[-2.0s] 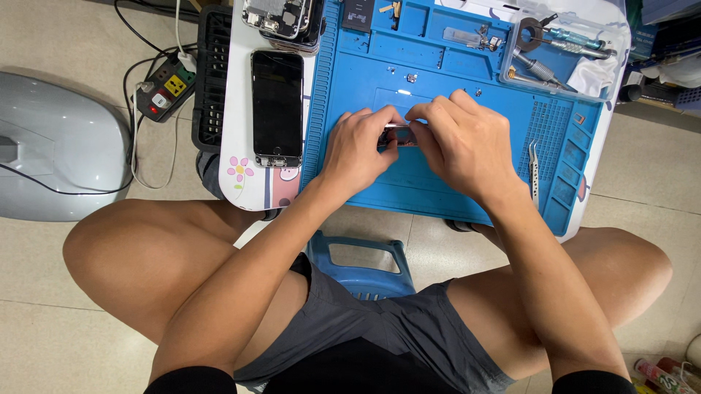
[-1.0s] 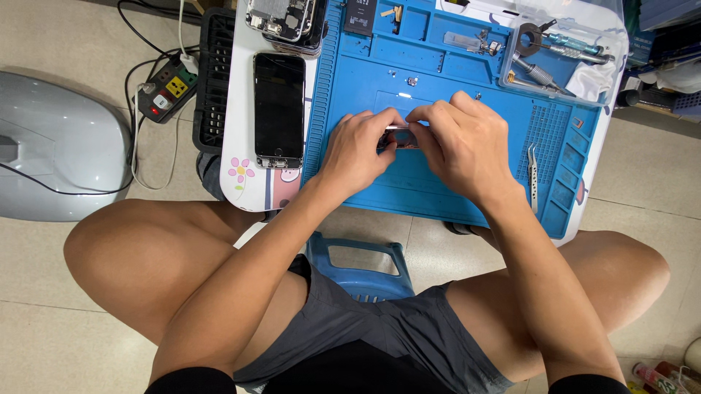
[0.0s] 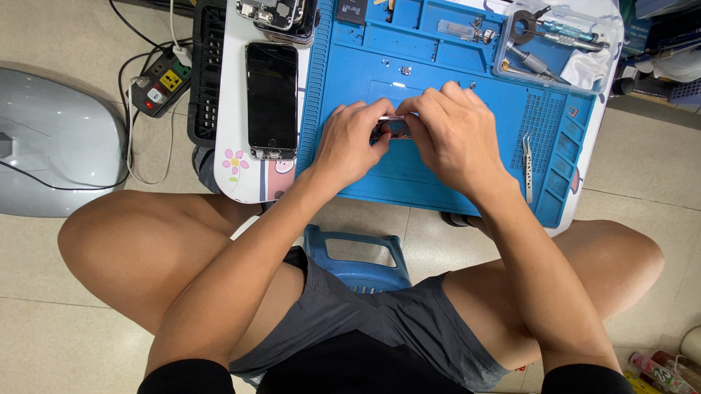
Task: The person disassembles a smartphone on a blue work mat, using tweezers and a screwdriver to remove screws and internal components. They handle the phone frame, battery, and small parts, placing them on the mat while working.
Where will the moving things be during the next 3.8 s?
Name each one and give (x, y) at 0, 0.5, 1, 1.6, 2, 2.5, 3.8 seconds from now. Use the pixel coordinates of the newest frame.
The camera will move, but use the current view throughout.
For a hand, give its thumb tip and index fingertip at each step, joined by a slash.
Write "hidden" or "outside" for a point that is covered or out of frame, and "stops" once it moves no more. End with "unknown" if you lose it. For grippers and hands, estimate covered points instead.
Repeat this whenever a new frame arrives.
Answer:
pink phone rear housing: (398, 128) (422, 126) (425, 124) (417, 121) (426, 116) (460, 164) (450, 169)
silver precision screwdriver: hidden (494, 150) (615, 153) (588, 153) (593, 155) stops
left hand: (384, 135)/(389, 125) (386, 137)/(391, 123) (389, 131)/(396, 121) (392, 140)/(399, 110) (408, 118)/(413, 103) (434, 167)/(452, 154) (421, 172)/(441, 166)
right hand: (408, 110)/(405, 114) (510, 125)/(495, 124) (616, 168)/(620, 163) (587, 168)/(592, 157) (527, 152)/(528, 146) (425, 190)/(430, 194) (401, 202)/(408, 201)

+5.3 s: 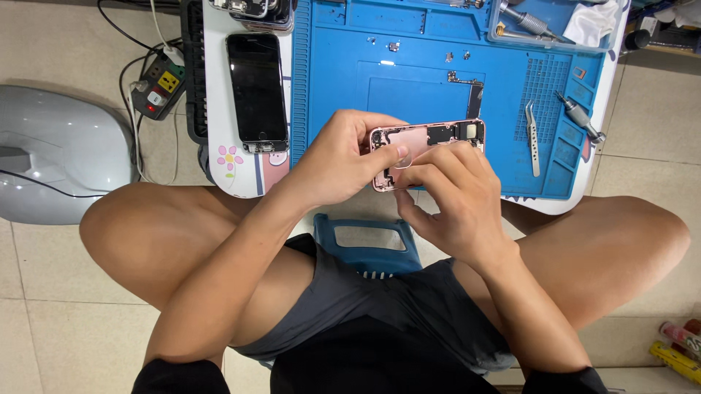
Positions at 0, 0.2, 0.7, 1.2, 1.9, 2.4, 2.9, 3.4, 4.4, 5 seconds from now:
pink phone rear housing: (425, 148) (429, 148) (426, 151) (420, 151) (420, 155) (419, 157) (417, 152) (416, 122) (420, 111) (424, 110)
curved metal tweezers: (532, 139) (532, 139) (532, 139) (532, 139) (532, 139) (532, 139) (532, 139) (532, 139) (544, 134) (581, 100)
left hand: (400, 152)/(419, 138) (403, 152)/(422, 138) (401, 152)/(419, 136) (398, 151)/(414, 138) (407, 150)/(417, 137) (409, 151)/(418, 139) (407, 150)/(414, 131) (393, 128)/(405, 94) (395, 128)/(401, 106) (380, 127)/(402, 114)
right hand: (407, 178)/(399, 184) (404, 182)/(405, 184) (403, 179)/(406, 185) (403, 184)/(403, 186) (411, 181)/(409, 179) (405, 181)/(405, 180) (403, 179)/(406, 183) (456, 158)/(456, 151) (528, 122)/(534, 119) (565, 84)/(562, 78)

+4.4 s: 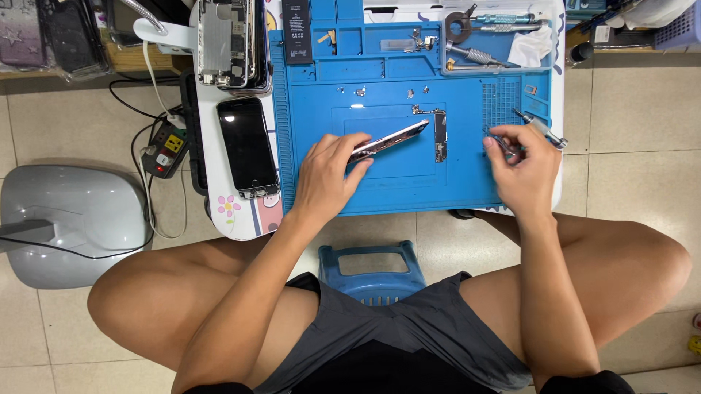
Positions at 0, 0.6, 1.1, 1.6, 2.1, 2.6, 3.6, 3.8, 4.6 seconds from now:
curved metal tweezers: (505, 147) (531, 113) (526, 106) (526, 103) (518, 105) (520, 104) (479, 161) (447, 171) (397, 169)
left hand: (368, 160)/(369, 140) (354, 160)/(371, 146) (352, 158)/(369, 148) (350, 161)/(367, 146) (350, 160)/(367, 145) (350, 161)/(368, 147) (348, 164)/(362, 145) stops
right hand: (487, 138)/(492, 135) (511, 102)/(508, 97) (502, 94)/(500, 93) (506, 94)/(499, 95) (502, 98)/(499, 94) (501, 95)/(497, 93) (453, 155)/(453, 149) (425, 168)/(422, 163) (379, 163)/(373, 158)

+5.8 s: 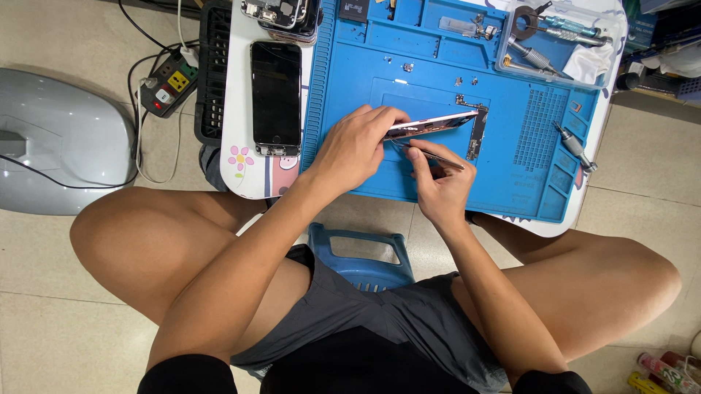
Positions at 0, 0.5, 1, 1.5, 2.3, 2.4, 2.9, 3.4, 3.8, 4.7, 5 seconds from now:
pink phone rear housing: (430, 125) (431, 126) (431, 126) (431, 126) (431, 127) (431, 127) (429, 127) (429, 125) (426, 127) (429, 128) (409, 128)
silver precision screwdriver: (575, 148) (575, 148) (575, 148) (575, 148) (575, 148) (575, 148) (575, 148) (575, 148) (577, 146) (456, 156) (425, 141)
curved metal tweezers: (434, 156) (434, 157) (434, 156) (434, 157) (434, 157) (435, 157) (449, 164) (533, 158) (530, 164) stops
right hand: (414, 147)/(410, 141) (412, 148)/(409, 142) (413, 147)/(409, 141) (414, 149)/(410, 142) (413, 149)/(410, 143) (414, 149)/(410, 143) (430, 156)/(427, 151) (527, 173)/(531, 153) (577, 163)/(584, 150) (452, 148)/(454, 150) (416, 143)/(422, 139)

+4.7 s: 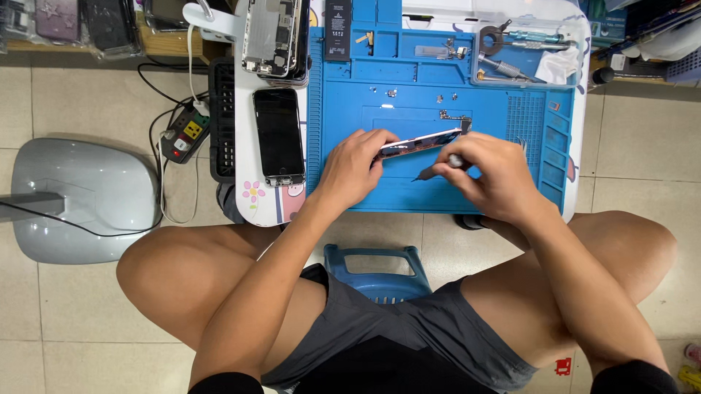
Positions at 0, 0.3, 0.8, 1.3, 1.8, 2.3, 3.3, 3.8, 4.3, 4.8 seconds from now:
pink phone rear housing: (417, 144) (399, 147) (390, 148) (388, 148) (387, 149) stops
silver precision screwdriver: (442, 167) (412, 157) (409, 146) (405, 145) (402, 145) (396, 148) hidden hidden hidden hidden
right hand: (437, 160)/(439, 162) (406, 160)/(411, 156) (402, 143)/(405, 144) (397, 140)/(401, 143) (395, 140)/(399, 144) (391, 140)/(392, 142) (389, 132)/(383, 130) (378, 129)/(385, 134) (384, 129)/(381, 131) (385, 126)/(383, 133)

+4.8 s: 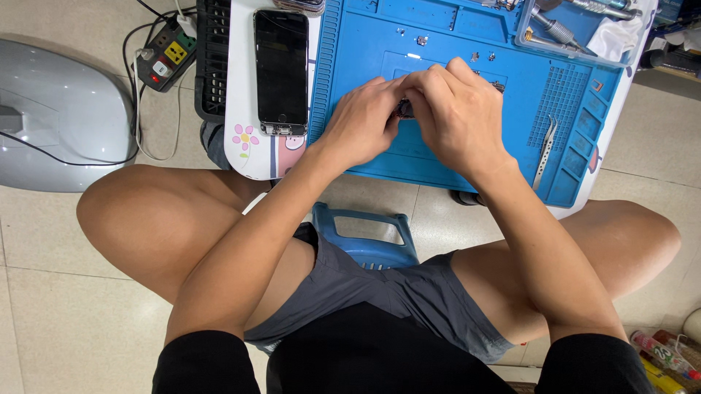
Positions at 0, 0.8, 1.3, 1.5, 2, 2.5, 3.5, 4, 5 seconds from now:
pink phone rear housing: (404, 108) (454, 101) (447, 101) (449, 100) (485, 79) (510, 87) (507, 117) (507, 121) (477, 75)
left hand: (391, 114)/(413, 90) (404, 118)/(431, 88) (404, 123)/(431, 84) (407, 121)/(432, 80) (434, 101)/(435, 52) (451, 113)/(454, 62) (453, 129)/(472, 89) (452, 130)/(470, 91) (439, 106)/(438, 62)
right hand: (419, 80)/(414, 88) (664, 104)/(655, 103) (641, 112)/(658, 103) (621, 107)/(636, 99) (601, 115)/(620, 105) (601, 111)/(648, 90) (466, 149)/(470, 148) (466, 154)/(473, 148) (554, 153)/(558, 153)

